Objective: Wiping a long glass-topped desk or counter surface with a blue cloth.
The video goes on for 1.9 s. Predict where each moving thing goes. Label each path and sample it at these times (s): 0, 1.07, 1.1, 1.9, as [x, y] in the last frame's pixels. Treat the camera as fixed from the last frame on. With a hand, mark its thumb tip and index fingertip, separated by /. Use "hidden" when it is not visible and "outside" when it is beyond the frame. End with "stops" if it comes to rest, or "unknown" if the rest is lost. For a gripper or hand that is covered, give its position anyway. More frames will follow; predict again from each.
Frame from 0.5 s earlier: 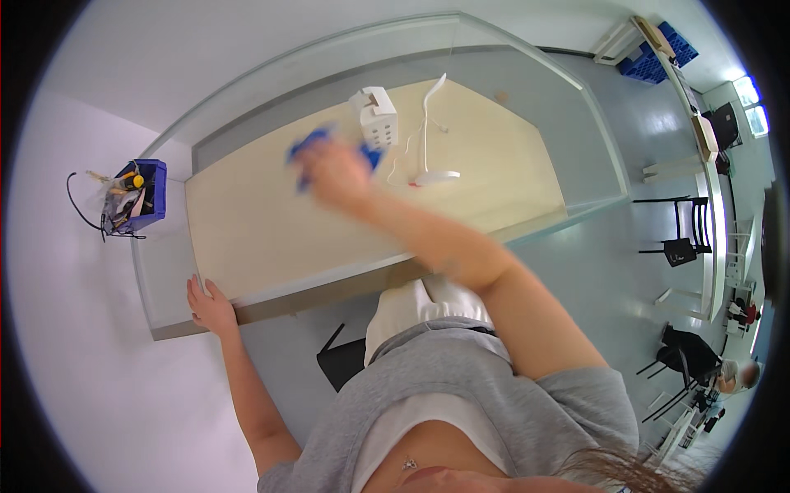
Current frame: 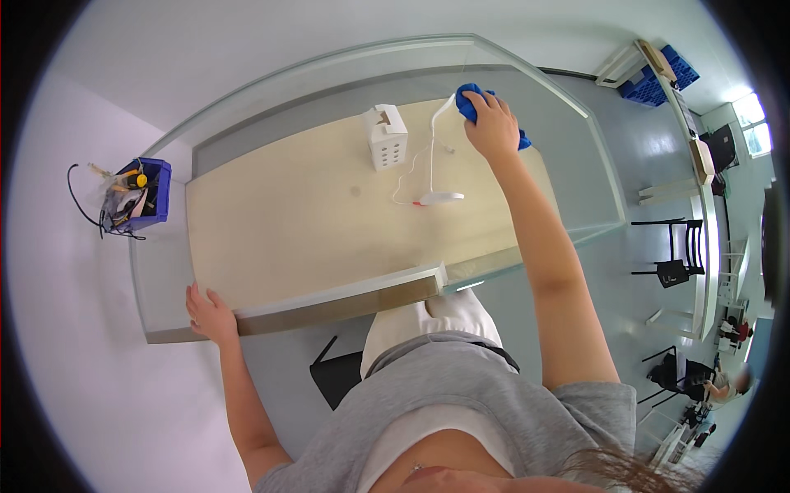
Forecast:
blue cloth: [489, 113] [451, 143] [451, 145] [453, 129]
right hand: [460, 118]/[457, 96] [425, 138]/[409, 123] [427, 145]/[411, 129] [432, 133]/[415, 118]

